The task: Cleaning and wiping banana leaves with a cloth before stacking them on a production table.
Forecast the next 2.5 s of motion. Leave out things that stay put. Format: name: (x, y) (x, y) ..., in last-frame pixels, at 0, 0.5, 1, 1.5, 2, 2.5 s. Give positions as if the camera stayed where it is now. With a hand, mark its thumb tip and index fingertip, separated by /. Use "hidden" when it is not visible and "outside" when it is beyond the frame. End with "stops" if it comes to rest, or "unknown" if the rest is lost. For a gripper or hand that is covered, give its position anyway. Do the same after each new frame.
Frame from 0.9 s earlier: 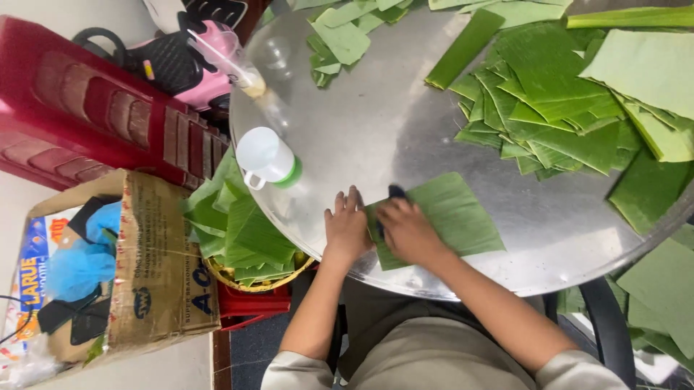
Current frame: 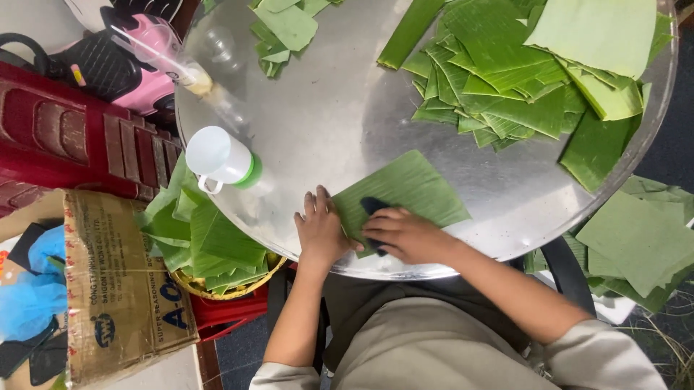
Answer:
dark blue wiping cloth: (375, 222) (368, 184) (368, 202) (395, 169) (437, 203) (428, 147)
right hand: (381, 245)/(363, 233) (365, 208)/(357, 195) (366, 223)/(356, 209) (388, 191)/(380, 177) (426, 213)/(413, 199) (407, 159)/(406, 143)

